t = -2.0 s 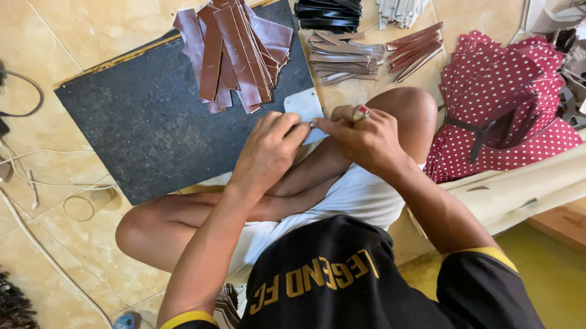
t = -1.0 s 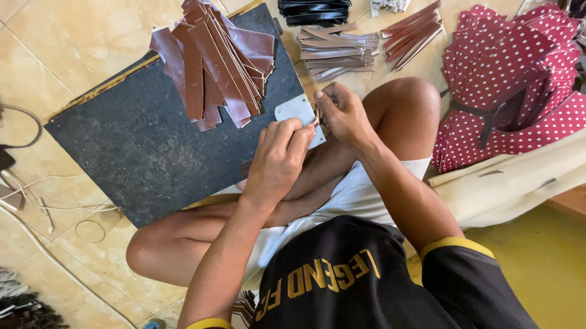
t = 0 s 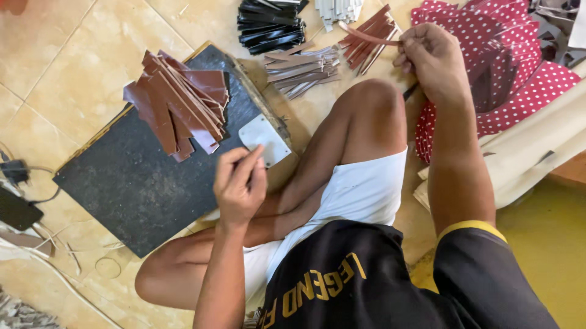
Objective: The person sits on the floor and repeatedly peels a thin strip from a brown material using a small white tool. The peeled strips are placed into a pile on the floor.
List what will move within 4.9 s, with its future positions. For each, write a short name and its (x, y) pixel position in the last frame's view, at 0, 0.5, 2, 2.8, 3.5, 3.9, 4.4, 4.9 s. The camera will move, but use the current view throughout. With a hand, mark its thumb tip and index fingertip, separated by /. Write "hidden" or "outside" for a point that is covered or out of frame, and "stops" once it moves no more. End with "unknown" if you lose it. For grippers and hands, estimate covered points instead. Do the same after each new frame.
brown leather strip: (370, 37) (383, 42) hidden hidden hidden hidden hidden hidden
brown leather strip: hidden hidden (254, 142) (252, 131) (263, 131) (269, 125) (273, 109) (243, 150)
left hand: (259, 160)/(259, 146) (213, 115)/(177, 99) (255, 152)/(248, 142) (248, 147)/(245, 146) (253, 150)/(246, 145) (259, 148)/(251, 146) (255, 146)/(250, 129) (227, 160)/(234, 149)
right hand: (410, 36)/(403, 38) (399, 31)/(396, 24) (263, 140)/(256, 134) (259, 116)/(267, 118) (268, 104)/(275, 114) (277, 96)/(280, 104) (321, 111)/(318, 111) (256, 142)/(247, 133)

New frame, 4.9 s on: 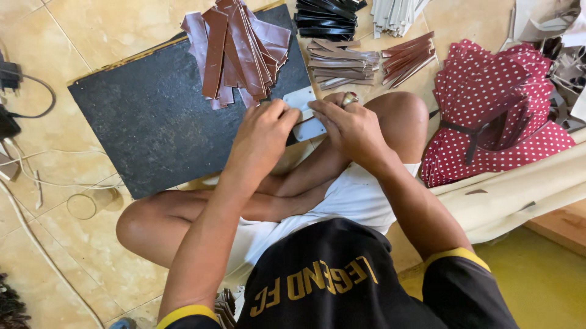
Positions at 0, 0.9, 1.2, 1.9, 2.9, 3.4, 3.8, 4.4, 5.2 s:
brown leather strip: (305, 119) (310, 113) (311, 111) (315, 112) (324, 97) (404, 70) hidden hidden hidden
brown leather strip: (214, 53) (214, 53) (214, 53) (214, 53) (214, 53) (214, 49) (222, 54) (305, 124) (311, 117)
left hand: (286, 124)/(295, 116) (295, 131)/(303, 120) (302, 125)/(309, 113) (312, 123)/(311, 114) (316, 132)/(321, 111) (224, 66)/(207, 34) (236, 69)/(222, 48) (302, 135)/(302, 119) (307, 129)/(308, 121)
right hand: (319, 116)/(314, 104) (332, 112)/(322, 99) (316, 100)/(319, 106) (319, 92)/(319, 100) (336, 68)/(336, 75) (429, 62)/(425, 61) (429, 67)/(432, 60) (317, 124)/(312, 114) (317, 107)/(319, 114)

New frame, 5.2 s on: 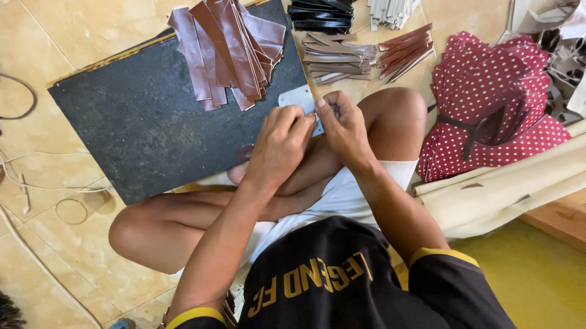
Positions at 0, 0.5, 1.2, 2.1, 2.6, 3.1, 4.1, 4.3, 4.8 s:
brown leather strip: (314, 114) (320, 112) (337, 94) (306, 119) (308, 123) (312, 114) (316, 112) (315, 110) (320, 102)
left hand: (311, 128)/(313, 120) (315, 128)/(314, 119) (320, 130)/(324, 111) (297, 129)/(299, 119) (296, 136)/(305, 125) (305, 129)/(311, 117) (314, 127)/(311, 121) (316, 127)/(311, 122) (318, 135)/(323, 117)
right hand: (320, 103)/(321, 110) (326, 90)/(326, 102) (363, 68)/(360, 76) (318, 121)/(311, 110) (333, 125)/(314, 117) (316, 106)/(318, 109) (316, 93)/(318, 101) (315, 92)/(318, 99) (324, 78)/(324, 86)

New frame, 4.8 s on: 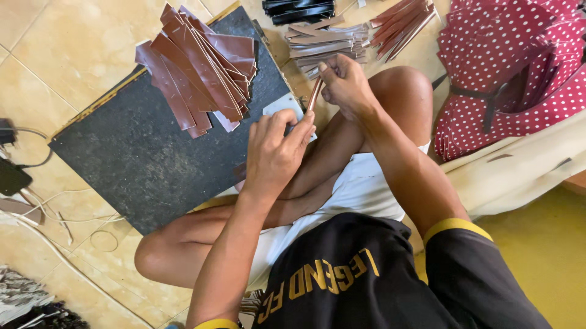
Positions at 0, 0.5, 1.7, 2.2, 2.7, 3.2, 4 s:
brown leather strip: (314, 93) (412, 32) hidden hidden hidden hidden hidden
brown leather strip: hidden hidden (299, 118) (302, 119) (309, 109) (317, 103) (327, 88)
left hand: (313, 132)/(313, 114) (217, 74)/(182, 54) (297, 132)/(293, 115) (291, 142)/(298, 123) (304, 129)/(305, 118) (309, 127)/(308, 117) (315, 130)/(312, 114)
right hand: (319, 64)/(322, 72) (453, 23)/(450, 17) (312, 117)/(305, 108) (337, 121)/(309, 112) (315, 94)/(318, 100) (322, 78)/(325, 89) (347, 48)/(346, 60)

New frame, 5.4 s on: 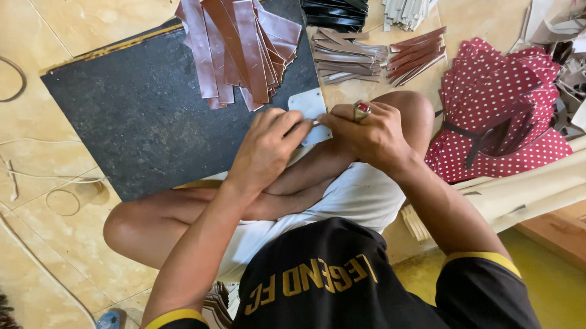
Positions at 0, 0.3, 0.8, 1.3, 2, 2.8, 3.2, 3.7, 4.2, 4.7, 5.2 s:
brown leather strip: (313, 122) (317, 119) (319, 109) (321, 108) (319, 105) (435, 69) (434, 65) hidden hidden hidden hidden
brown leather strip: hidden hidden hidden hidden hidden hidden hidden hidden (245, 49) (310, 114) (311, 118)
left hand: (297, 141)/(310, 124) (300, 139)/(310, 122) (312, 125)/(316, 113) (317, 122)/(317, 113) (323, 119)/(319, 113) (326, 128)/(323, 124) (336, 126)/(334, 125) (240, 59)/(221, 49) (257, 45)/(232, 21) (294, 124)/(304, 108) (299, 134)/(309, 117)
right hand: (340, 132)/(322, 118) (342, 115)/(334, 99) (328, 96)/(328, 106) (324, 90)/(326, 97) (316, 88)/(322, 95) (459, 62)/(455, 67) (452, 64)/(451, 60) (449, 60)/(452, 58) (423, 103)/(426, 101) (328, 114)/(319, 102) (338, 127)/(319, 113)

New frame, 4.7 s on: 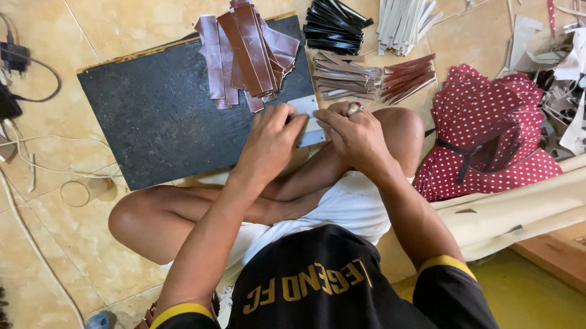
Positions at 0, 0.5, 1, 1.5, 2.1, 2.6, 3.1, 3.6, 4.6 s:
brown leather strip: (309, 123) (310, 126) (318, 123) (323, 119) (327, 116) (329, 113) (307, 125) (308, 127) (313, 122)
left hand: (295, 131)/(305, 117) (299, 140)/(308, 125) (310, 133)/(316, 120) (317, 133)/(318, 122) (323, 133)/(322, 123) (319, 119)/(322, 105) (301, 132)/(302, 124) (300, 136)/(304, 124) (307, 133)/(309, 124)
right hand: (325, 124)/(318, 113) (335, 137)/(317, 122) (323, 109)/(324, 118) (329, 103)/(329, 116) (338, 95)/(337, 106) (371, 127)/(366, 129) (316, 129)/(313, 118) (330, 130)/(315, 120) (322, 109)/(320, 119)

